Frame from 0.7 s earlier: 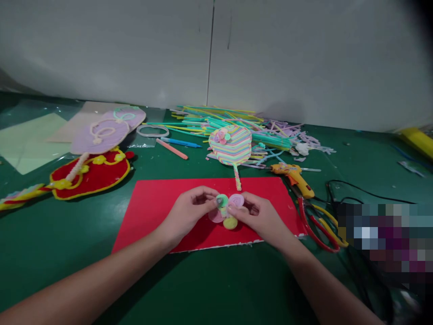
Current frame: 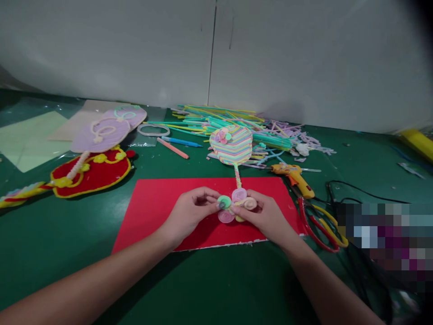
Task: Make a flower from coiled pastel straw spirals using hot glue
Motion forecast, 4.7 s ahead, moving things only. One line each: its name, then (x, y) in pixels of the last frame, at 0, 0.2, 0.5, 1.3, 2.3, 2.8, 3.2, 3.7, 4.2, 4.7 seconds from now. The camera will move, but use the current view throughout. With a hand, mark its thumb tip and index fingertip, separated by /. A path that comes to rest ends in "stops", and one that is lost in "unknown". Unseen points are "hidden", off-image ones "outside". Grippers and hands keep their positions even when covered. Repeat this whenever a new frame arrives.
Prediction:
pastel flower of coiled spirals: (235, 207) (235, 206) (234, 206) (234, 204) (231, 208) (229, 212) (229, 211) (230, 214) stops
right hand: (232, 210)/(232, 204) (232, 208)/(233, 204) (233, 207)/(233, 203) (232, 209)/(234, 195) (231, 210)/(230, 204) (229, 215)/(228, 212) stops

